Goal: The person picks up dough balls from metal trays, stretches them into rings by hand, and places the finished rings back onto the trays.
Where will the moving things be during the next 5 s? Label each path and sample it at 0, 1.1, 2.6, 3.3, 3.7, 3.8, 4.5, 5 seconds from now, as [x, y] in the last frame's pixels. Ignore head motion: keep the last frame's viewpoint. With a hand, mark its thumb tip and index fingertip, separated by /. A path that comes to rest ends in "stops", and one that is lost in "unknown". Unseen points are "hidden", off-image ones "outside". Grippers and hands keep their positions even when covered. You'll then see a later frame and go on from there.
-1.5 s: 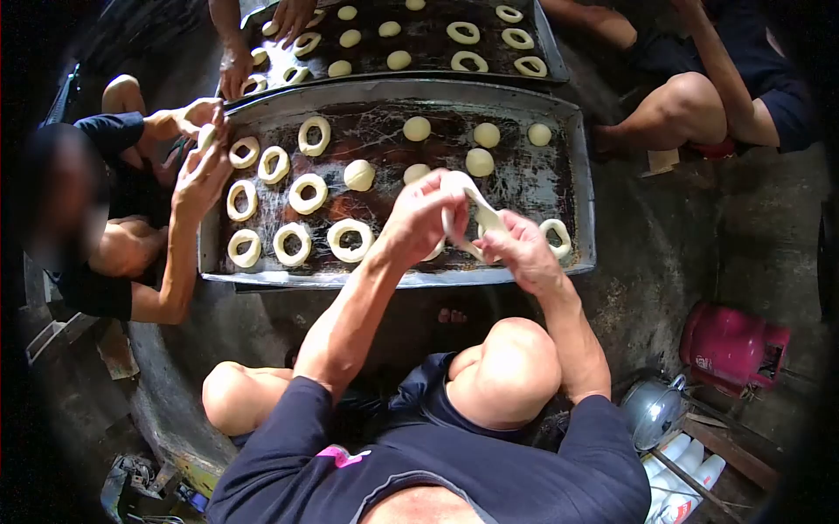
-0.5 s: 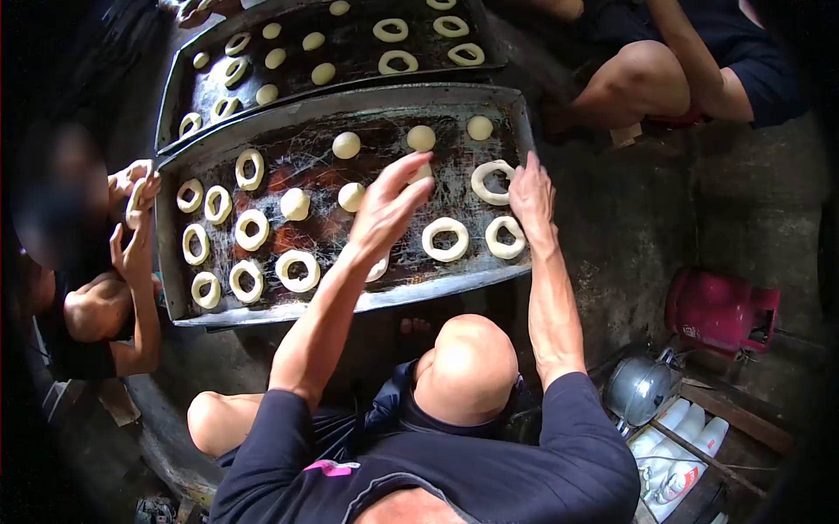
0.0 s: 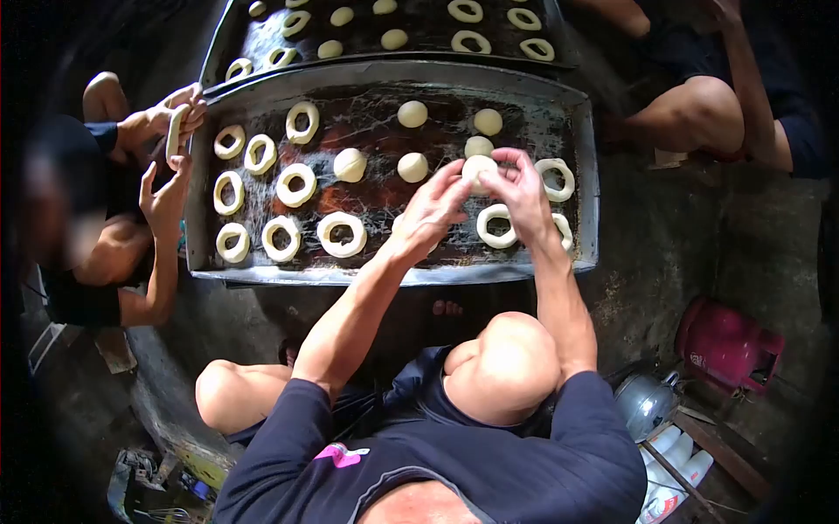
pale dough piece: [480, 173] [469, 228] [546, 120] stops
pale dough piece: [478, 147] [478, 147] [488, 153] [462, 192] [488, 207] [500, 202] [501, 166] [501, 166]
pale dough piece: [488, 122] [488, 122] [488, 122] [488, 122] [488, 122] [488, 122] [488, 122] [448, 151]
left hand: [469, 184]/[468, 165] [464, 215]/[465, 220] [487, 159]/[479, 143] [455, 201]/[451, 160] [460, 182]/[467, 184] [480, 203]/[486, 205] [474, 136]/[450, 117] [449, 156]/[440, 137]
right hand: [484, 173]/[492, 154] [474, 192]/[466, 208] [519, 118]/[519, 112] [472, 189]/[477, 171] [493, 201]/[487, 200] [507, 193]/[500, 191] [521, 135]/[523, 145] [454, 150]/[462, 134]

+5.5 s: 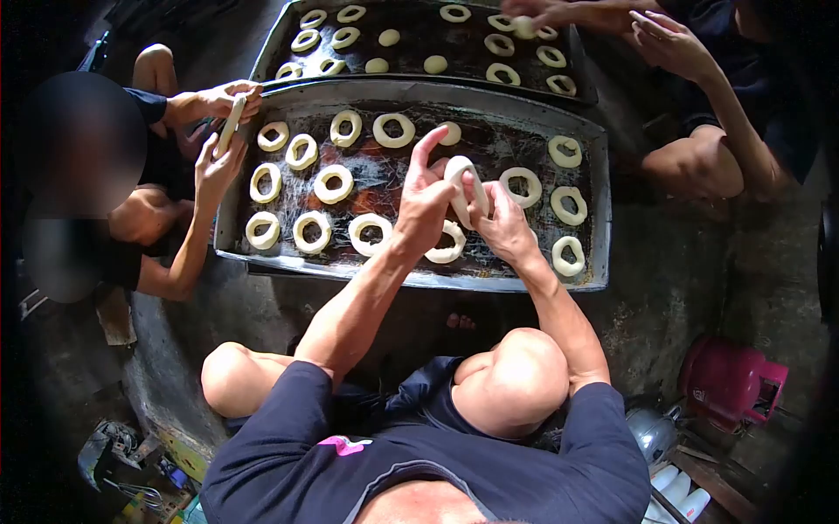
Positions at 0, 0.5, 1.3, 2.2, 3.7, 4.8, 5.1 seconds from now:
pale dough piece: [465, 193] [493, 197] [519, 138] stops
pale dough piece: [445, 179] [445, 179] [445, 179] [480, 201] [462, 180] stops
pale dough piece: [378, 65] [378, 65] [378, 65] [378, 65] [378, 65] [372, 64] [448, 165]
left hand: [465, 189]/[458, 144] [497, 174]/[499, 179] [476, 120]/[468, 111] [483, 222]/[475, 178] [457, 159]/[448, 169] [331, 187]/[332, 173] [444, 168]/[436, 142]
right hand: [479, 198]/[484, 186] [516, 207]/[512, 210] [541, 134]/[538, 129] [483, 193]/[492, 171] [482, 154]/[476, 172] [368, 70]/[381, 55] [450, 174]/[451, 151]

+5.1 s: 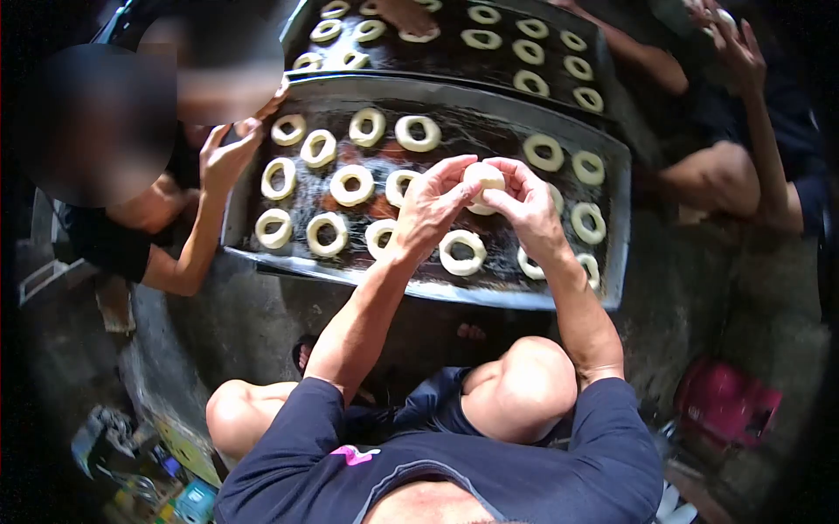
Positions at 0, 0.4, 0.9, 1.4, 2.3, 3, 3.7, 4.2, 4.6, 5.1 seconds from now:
large metal baking tray: [427, 189] [427, 189] [427, 189] [427, 189] [427, 189] [427, 189] [427, 189] [423, 187] [422, 198] [464, 264]
pale dough piece: [482, 181] [512, 226] [503, 230] [503, 167] [488, 135] stops
pale dough ring: [461, 252] [461, 252] [461, 252] [461, 252] [473, 246] stops
left hand: [479, 184]/[470, 154] [507, 222]/[509, 174] [506, 218]/[507, 225] [484, 146]/[483, 150] [460, 229]/[458, 228] [465, 272]/[468, 245] [307, 288]/[317, 298] [303, 271]/[322, 280] [310, 273]/[327, 277] [349, 316]/[364, 311]
right hand: [484, 190]/[485, 166] [526, 234]/[525, 223] [518, 228]/[509, 236] [540, 154]/[536, 165] [493, 253]/[493, 245] [543, 244]/[546, 227] [618, 246]/[628, 233] [621, 281]/[619, 287] [616, 278]/[616, 282] [610, 306]/[609, 299]

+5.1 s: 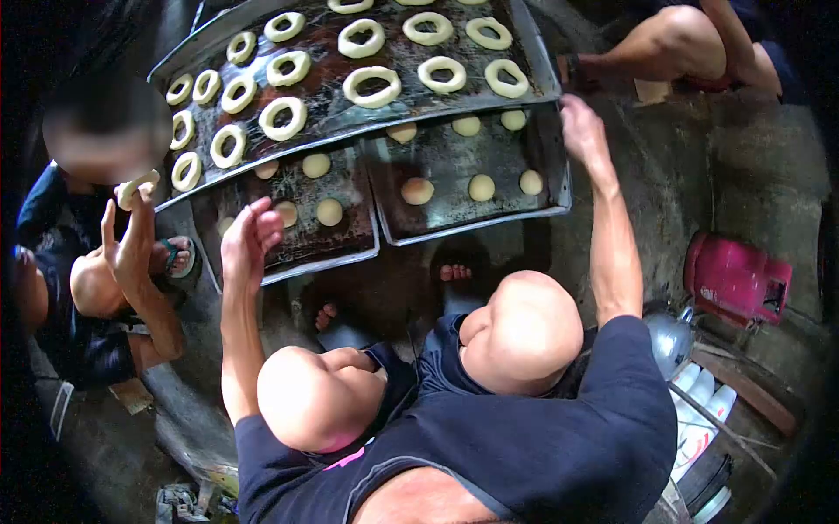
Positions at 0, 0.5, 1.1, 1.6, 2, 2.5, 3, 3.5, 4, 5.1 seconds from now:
pale dough piece: [531, 182] [515, 196] [469, 138] [462, 139] [466, 136] [528, 193] stops
pale dough piece: [481, 187] [481, 187] [481, 187] [481, 187] [481, 187] [481, 187] [505, 204] [476, 176] [449, 184] [500, 201]
left hand: [249, 207]/[268, 202] [438, 217]/[437, 209] [498, 155]/[480, 123] [462, 154]/[466, 151] [456, 142]/[465, 144] [526, 180]/[522, 185] [508, 202]/[505, 194] [477, 177]/[476, 169] [448, 188]/[442, 165] [493, 186]/[494, 192]
right hand: [561, 112]/[558, 109] [526, 193]/[530, 179] [504, 152]/[500, 127] [475, 145]/[465, 138] [497, 137]/[489, 143] [549, 180]/[539, 187] [533, 197]/[536, 190] [486, 178]/[486, 167] [453, 183]/[454, 170] [513, 181]/[506, 194]

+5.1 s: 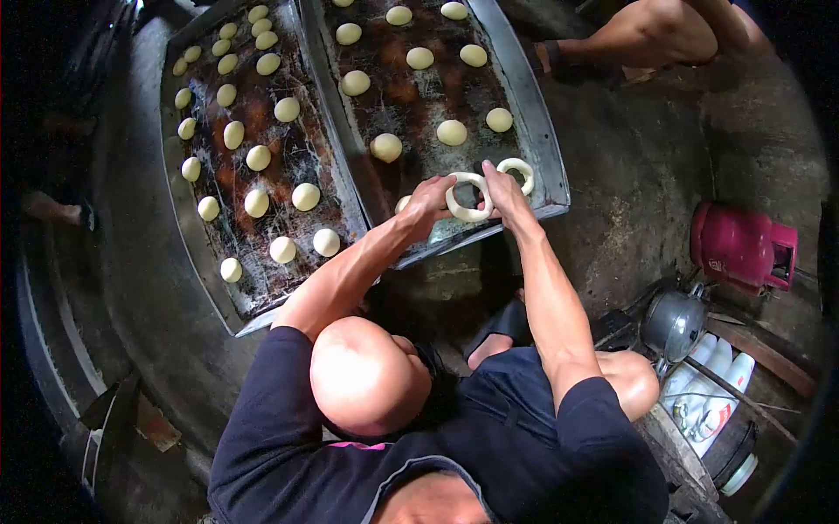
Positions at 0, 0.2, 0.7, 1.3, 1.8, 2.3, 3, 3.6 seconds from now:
pale dough piece: [405, 206] [406, 200] [409, 182] [356, 187] [419, 201] [417, 218] [387, 232] [387, 232]
pale dough piece: [385, 147] [385, 147] [385, 147] [385, 147] [385, 147] [385, 147] [377, 174] [384, 178]
left hand: [455, 174]/[460, 182] [448, 193]/[437, 175] [412, 187]/[403, 167] [344, 184]/[344, 148] [398, 202]/[396, 201] [415, 212]/[406, 203] [353, 190]/[347, 171] [350, 201]/[351, 179]
right hand: [488, 162]/[480, 184] [483, 173]/[488, 191] [424, 188]/[430, 163] [392, 182]/[380, 177] [469, 187]/[468, 185] [427, 183]/[429, 210] [370, 176]/[380, 160] [382, 178]/[378, 164]

